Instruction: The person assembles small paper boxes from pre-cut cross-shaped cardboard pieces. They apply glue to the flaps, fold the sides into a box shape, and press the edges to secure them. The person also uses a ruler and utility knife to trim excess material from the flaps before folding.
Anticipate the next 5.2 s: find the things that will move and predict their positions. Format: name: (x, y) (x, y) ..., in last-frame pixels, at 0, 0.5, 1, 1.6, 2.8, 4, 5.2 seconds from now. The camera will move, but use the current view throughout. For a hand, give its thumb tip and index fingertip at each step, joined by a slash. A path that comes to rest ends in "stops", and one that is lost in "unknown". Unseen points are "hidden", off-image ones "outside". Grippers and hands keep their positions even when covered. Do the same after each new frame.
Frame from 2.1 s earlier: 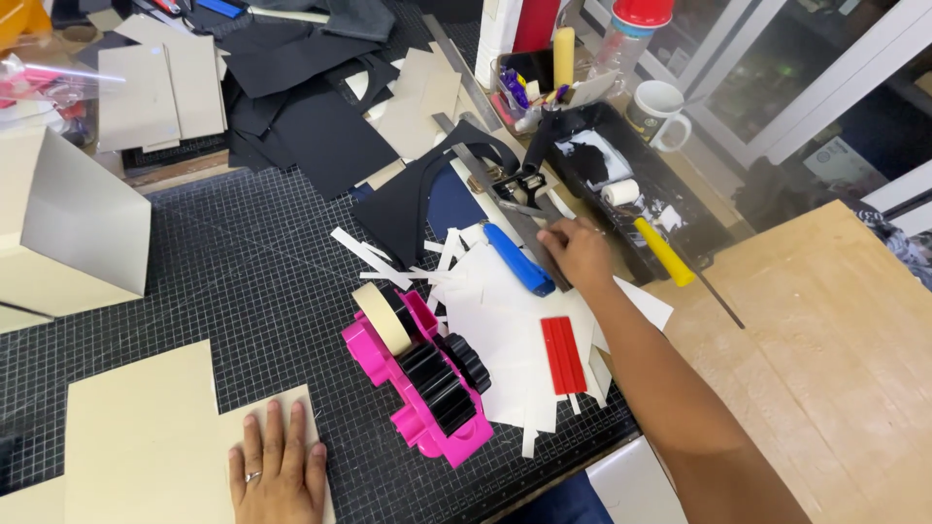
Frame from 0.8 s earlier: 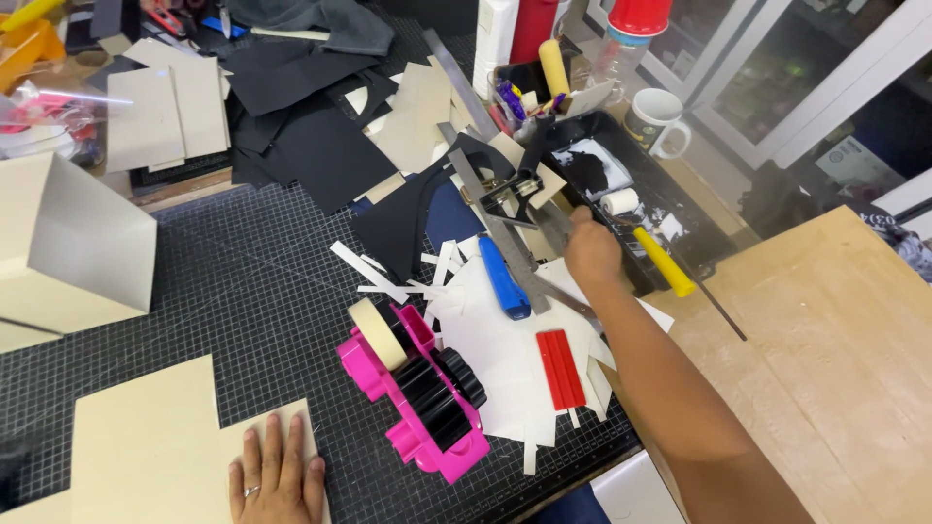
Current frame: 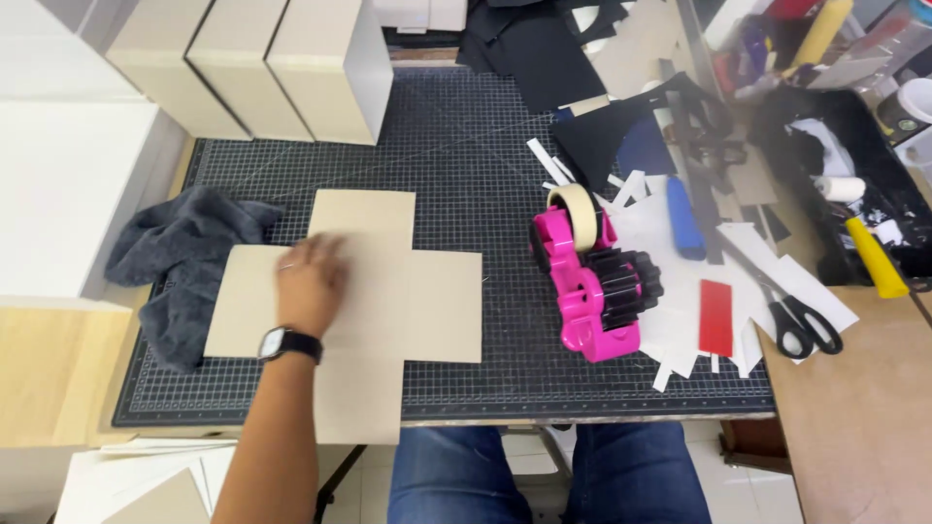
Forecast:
cross-shaped beige cardboard piece: (357, 306) (354, 316) (356, 337) stops
steel ruler: (772, 270) (558, 295) (475, 346) (481, 344) stops
blue utility knife: (683, 217) (683, 217) (683, 217) (683, 217) (732, 213) (557, 309) (535, 411)
left hand: (348, 268)/(344, 242) (278, 310)/(202, 283) (314, 330)/(276, 301) (482, 346)/(473, 278) (485, 363)/(475, 278) stops

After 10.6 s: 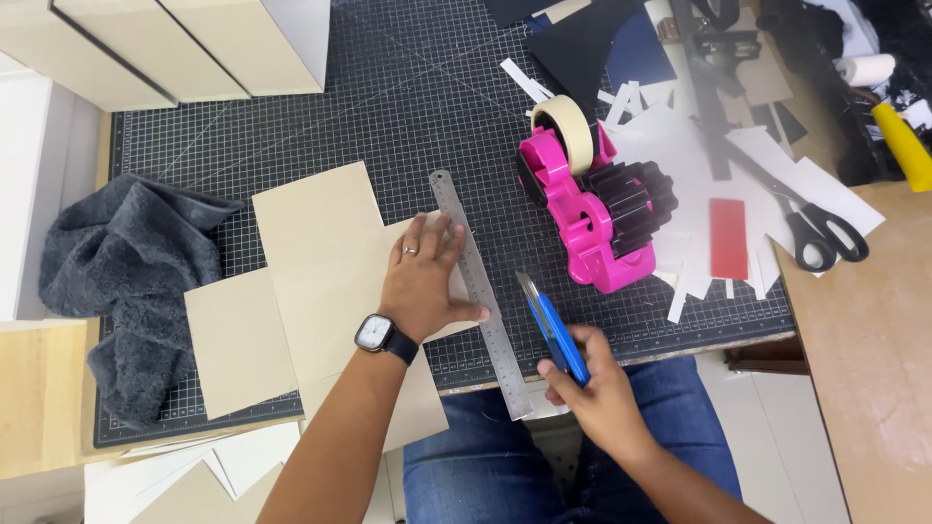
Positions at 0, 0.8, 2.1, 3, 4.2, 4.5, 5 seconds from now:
blue utility knife: (556, 335) (479, 246) (530, 340) (484, 283) (473, 251) (497, 319) (540, 378)
right hand: (543, 366)/(559, 340) (479, 272)/(475, 222) (534, 376)/(520, 314) (489, 321)/(483, 273) (472, 288)/(467, 244) (501, 353)/(494, 304) (538, 407)/(533, 350)

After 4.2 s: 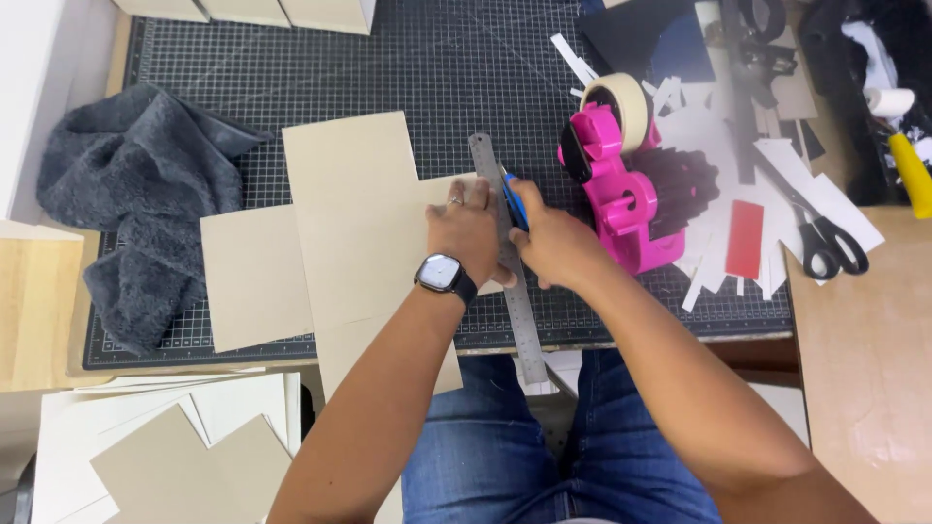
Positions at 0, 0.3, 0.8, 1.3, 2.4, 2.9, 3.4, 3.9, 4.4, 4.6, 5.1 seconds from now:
blue utility knife: (515, 205) (532, 275) (571, 336) (518, 204) (572, 282) (520, 212) (539, 307) (566, 340) (522, 206) (518, 211) (547, 336)
right hand: (511, 242)/(509, 198) (533, 308)/(528, 260) (567, 361)/(564, 308) (517, 233)/(517, 192) (569, 320)/(564, 272) (515, 240)/(514, 202) (542, 346)/(540, 293) (565, 368)/(558, 312) (516, 236)/(517, 194) (511, 244)/(510, 202) (546, 375)/(545, 317)

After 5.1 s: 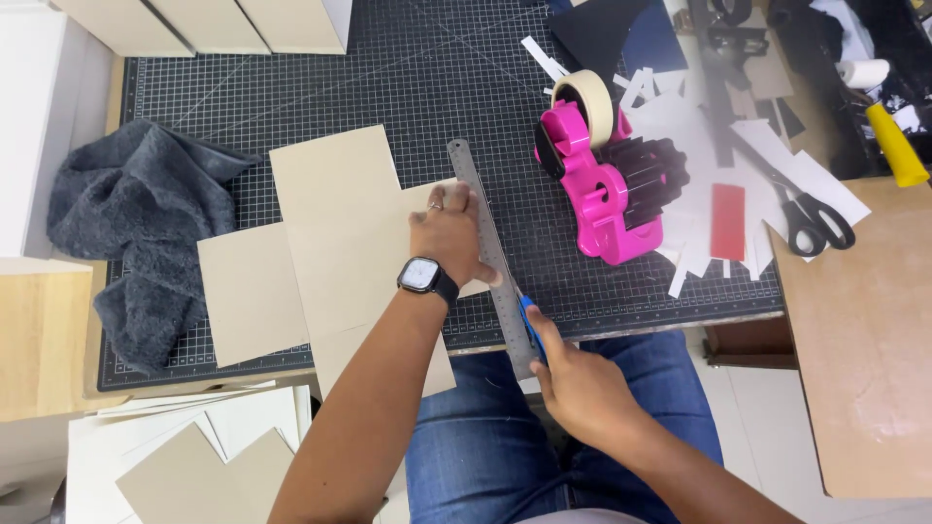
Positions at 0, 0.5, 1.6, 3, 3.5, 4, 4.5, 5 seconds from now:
cross-shaped beige cardboard piece: (352, 271) (352, 271) (352, 271) (352, 271) (334, 277) (332, 360) (334, 370) (362, 314)
steel ruler: (492, 261) (492, 259) (493, 260) (569, 285) stops
blue utility knife: (532, 325) (537, 275) (551, 272) (740, 199) (754, 212) stops
left hand: (497, 284)/(470, 194) (496, 279)/(472, 195) (497, 279)/(472, 194) (378, 397)/(366, 344) (337, 417)/(355, 370) outside/(298, 466) (151, 463)/(89, 378) (219, 299)/(210, 294)
right hand: (535, 363)/(532, 307) (542, 315)/(539, 264) (550, 304)/(551, 256) (735, 213)/(821, 163) (643, 317)/(660, 280) (581, 377)/(584, 320) (599, 407)/(645, 285) (565, 328)/(593, 260)

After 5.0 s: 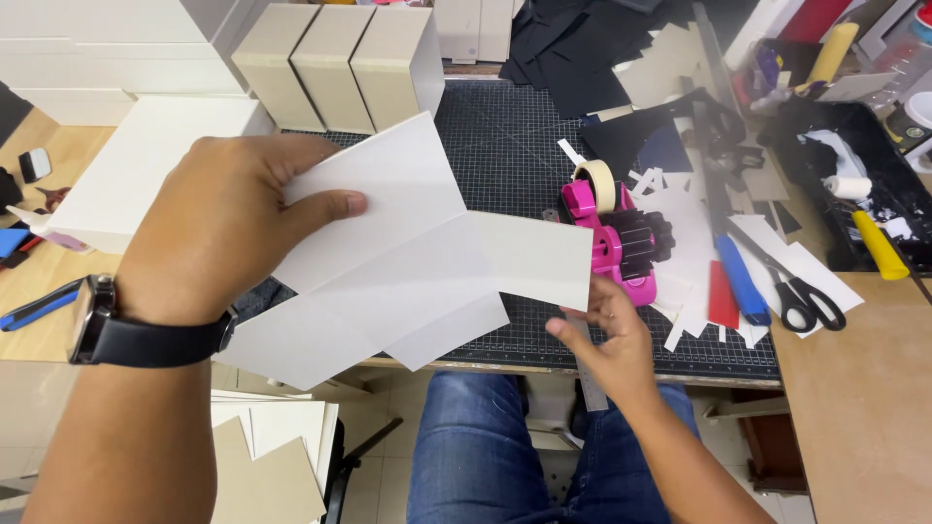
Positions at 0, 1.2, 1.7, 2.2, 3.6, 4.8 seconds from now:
cross-shaped beige cardboard piece: (408, 284) (445, 236) (447, 313) (459, 337) (433, 333) (418, 317)
left hand: (351, 202)/(344, 205) (402, 239)/(414, 223) (410, 420)/(425, 403) (434, 464)/(454, 435) (372, 441)/(385, 425) (368, 434)/(401, 402)
right hand: (555, 327)/(582, 279) (588, 289)/(590, 273) (583, 318)/(611, 264) (580, 333)/(622, 280) (573, 368)/(558, 377) (544, 346)/(527, 350)

